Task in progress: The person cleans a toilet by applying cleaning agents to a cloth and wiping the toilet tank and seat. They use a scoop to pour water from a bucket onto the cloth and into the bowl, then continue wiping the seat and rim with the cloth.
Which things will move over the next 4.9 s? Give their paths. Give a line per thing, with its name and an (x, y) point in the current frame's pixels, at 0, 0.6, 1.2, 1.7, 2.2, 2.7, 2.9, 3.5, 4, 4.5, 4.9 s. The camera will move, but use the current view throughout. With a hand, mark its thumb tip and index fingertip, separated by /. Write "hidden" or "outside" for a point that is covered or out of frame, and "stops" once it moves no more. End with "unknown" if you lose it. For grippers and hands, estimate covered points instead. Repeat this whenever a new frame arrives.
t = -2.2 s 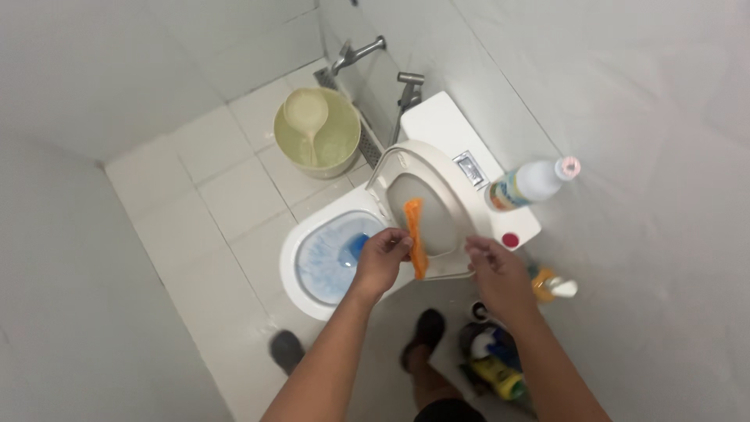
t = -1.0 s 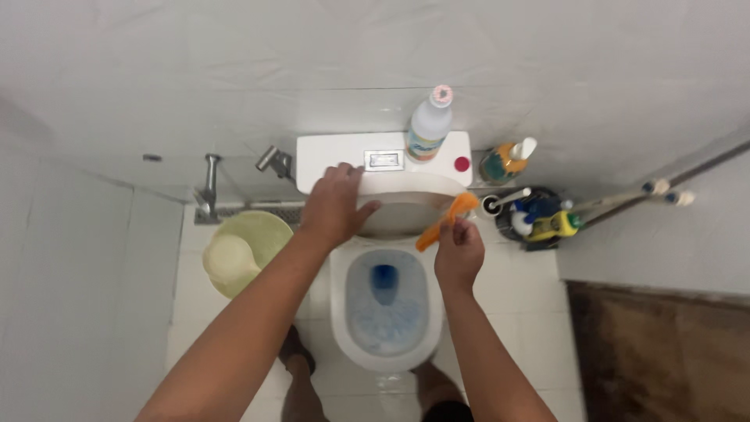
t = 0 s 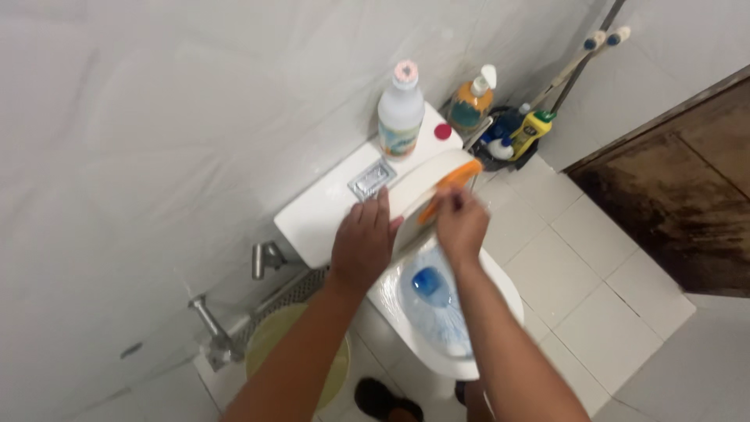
orange scrubbing cloth: (451, 185) (449, 187) (457, 183) (453, 183) (423, 300) outside outside outside outside outside outside
cream plastic water scoop: (270, 370) (270, 370) (270, 370) (270, 370) (270, 370) (270, 370) (270, 370) (278, 377) (280, 380) (299, 376) (306, 387)
left hand: (404, 220)/(385, 189) (400, 221)/(382, 188) (402, 219)/(384, 187) (402, 219)/(385, 185) (384, 296)/(367, 282) outside outside outside outside outside outside
right hand: (443, 189)/(449, 185) (444, 189)/(447, 189) (455, 181)/(456, 183) (448, 187)/(447, 185) (442, 291)/(426, 280) (358, 405)/(351, 403) (338, 397)/(333, 390) (317, 375)/(327, 352) (316, 380)/(333, 369) (335, 375)/(343, 360) (344, 395)/(360, 401)

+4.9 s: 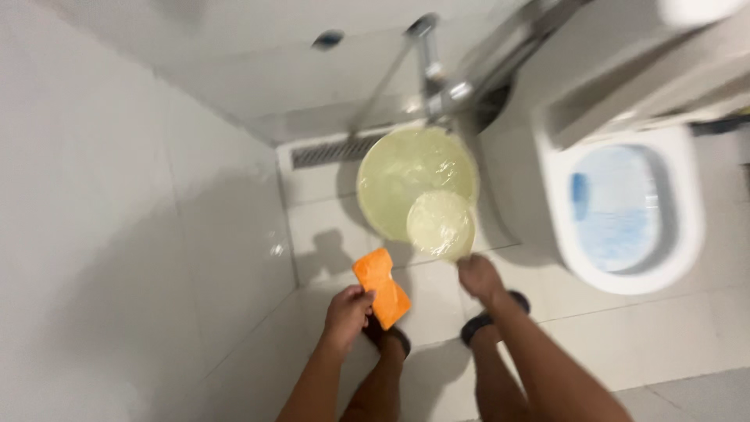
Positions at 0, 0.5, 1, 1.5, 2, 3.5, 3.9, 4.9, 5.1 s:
orange scrubbing cloth: (382, 288) (582, 194) (717, 94) (746, 112) outside (714, 113) (641, 158) (628, 196) (636, 194)
cream plastic water scoop: (441, 225) outside outside outside outside outside outside outside outside
left hand: (372, 292)/(373, 298) (580, 201)/(568, 203) (720, 77)/(711, 89) outside/(744, 106) outside (710, 111)/(707, 109) (641, 155)/(631, 161) (622, 195)/(616, 200) (631, 194)/(625, 201)
right hand: (460, 257)/(464, 273) outside outside outside outside outside outside outside outside

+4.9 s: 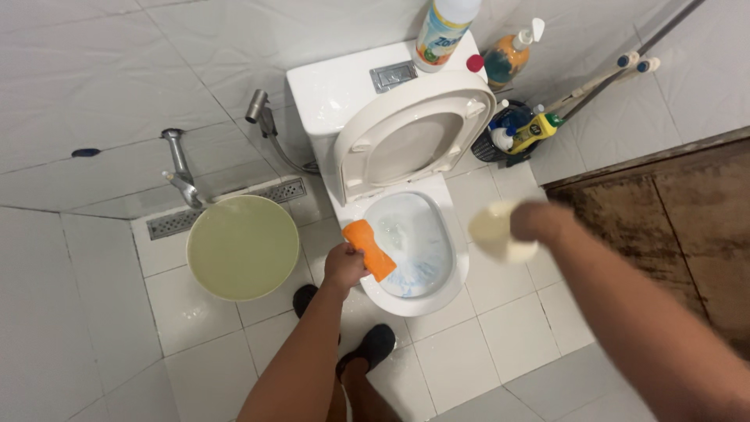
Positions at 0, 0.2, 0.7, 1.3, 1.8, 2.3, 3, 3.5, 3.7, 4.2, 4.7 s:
orange scrubbing cloth: (369, 250) (372, 248) (349, 283) (240, 343) (173, 343) (149, 306) (71, 268) (103, 286) (110, 283) (166, 285) (291, 198)
cream plastic water scoop: (502, 231) (507, 181) (432, 251) (296, 269) (261, 253) (180, 242) (24, 184) (211, 247) (227, 255) (232, 280) (232, 280)
left hand: (362, 251)/(364, 253) (365, 249)/(367, 254) (341, 284)/(346, 285) (231, 343)/(236, 348) (163, 346)/(172, 348) (145, 315)/(150, 312) (104, 261)/(121, 255) (96, 293)/(106, 289) (101, 290)/(112, 288) (152, 286)/(164, 282) (269, 193)/(288, 188)
right hand: (530, 240)/(531, 241) (545, 193)/(549, 202) (459, 278)/(463, 285) (302, 300)/(308, 300) (254, 286)/(268, 268) (163, 289)/(166, 310) (8, 258)/(23, 255) (194, 280)/(209, 274) (206, 277)/(233, 264) (242, 266)/(258, 261) (435, 231)/(442, 226)

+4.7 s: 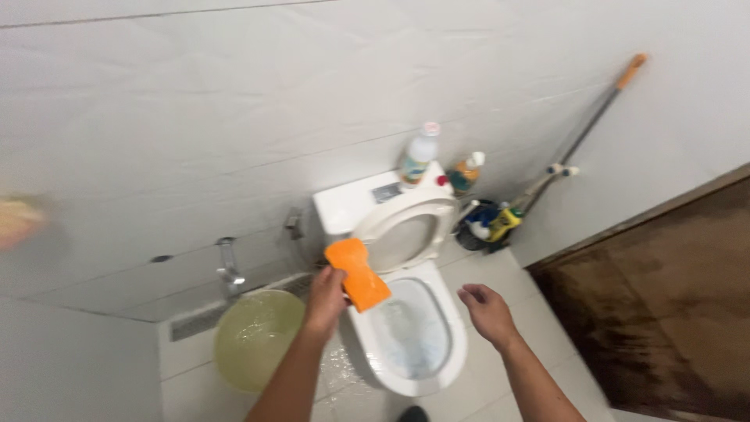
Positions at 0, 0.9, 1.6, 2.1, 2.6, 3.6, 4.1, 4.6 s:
orange scrubbing cloth: (357, 274) (489, 215) (506, 204) (494, 215) (516, 210) (602, 224) (611, 227) (620, 218)
yellow cleaner bottle with green cap: (504, 224) (504, 224) (504, 224) (509, 201) (569, 170) (694, 149) (702, 137) (732, 139)
left hand: (343, 272)/(353, 268) (477, 211)/(477, 211) (500, 204)/(496, 201) (490, 216)/(487, 213) (511, 210)/(507, 208) (593, 228)/(583, 220) (599, 226)/(591, 219) (610, 222)/(602, 213)
right hand: (462, 293)/(466, 290) (534, 239)/(539, 240) (527, 215)/(541, 204) (507, 202)/(512, 197) (572, 165)/(574, 156) (679, 193)/(651, 185) (680, 188)/(645, 178) (708, 194)/(675, 181)

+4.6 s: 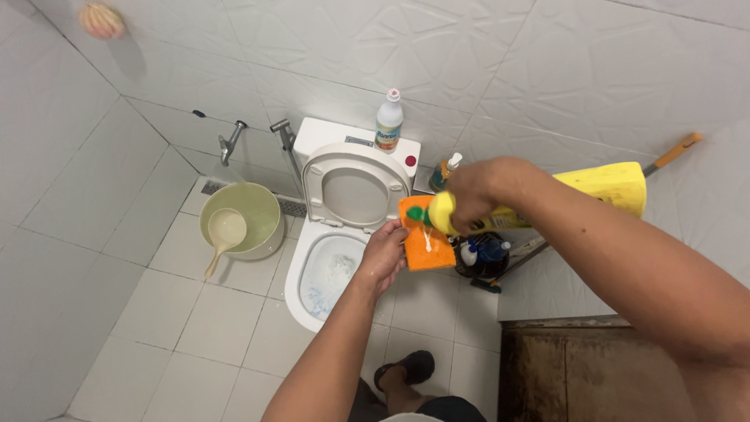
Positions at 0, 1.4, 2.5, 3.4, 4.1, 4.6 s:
orange scrubbing cloth: (427, 234) (476, 238) (446, 227) (325, 200) (326, 185) (310, 190)
yellow cleaner bottle with green cap: (537, 199) (524, 258) hidden (496, 265) stops
white bleach bottle: (388, 121) (388, 121) (388, 121) (407, 109) (366, 168) (361, 151)
left hand: (407, 228)/(417, 222) (466, 236)/(468, 235) (433, 224)/(439, 221) (309, 197)/(319, 194) (308, 184)/(317, 181) (294, 192)/(302, 189)
right hand: (467, 234)/(470, 217) (527, 249)/(535, 247) (500, 202)/(500, 197) (376, 119)/(395, 90) (365, 178)/(350, 146) (360, 161)/(347, 132)

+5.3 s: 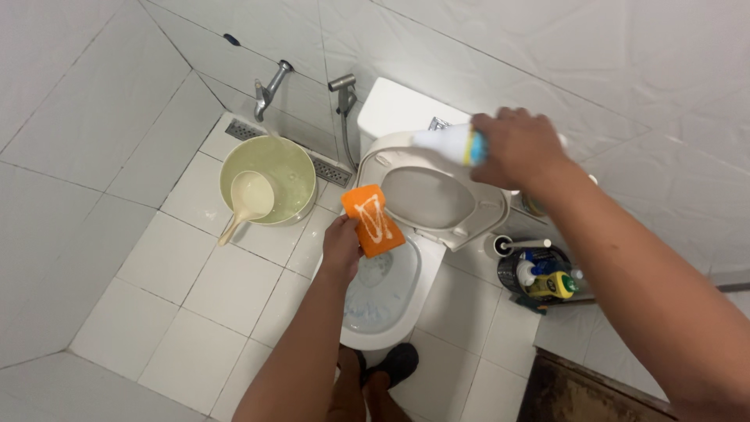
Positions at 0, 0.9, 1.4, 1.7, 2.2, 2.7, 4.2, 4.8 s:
orange scrubbing cloth: (373, 220) (444, 266) (501, 275) (510, 273) (491, 269) (456, 272) (452, 184) (427, 178)
white bleach bottle: (472, 145) (563, 254) (610, 293) (602, 219) (534, 117) (520, 120) stops
left hand: (355, 218)/(362, 212) (431, 256)/(434, 253) (488, 267)/(494, 268) (495, 266)/(500, 266) (476, 269)/(479, 263) (438, 268)/(442, 262) (406, 165)/(423, 133) (404, 156)/(424, 126)
right hand: (479, 176)/(479, 129) (553, 274)/(583, 239) (602, 291)/(629, 281) (607, 235)/(635, 203) (532, 141)/(561, 99) (509, 246)/(493, 250) (447, 184)/(445, 187) (419, 175)/(420, 180)

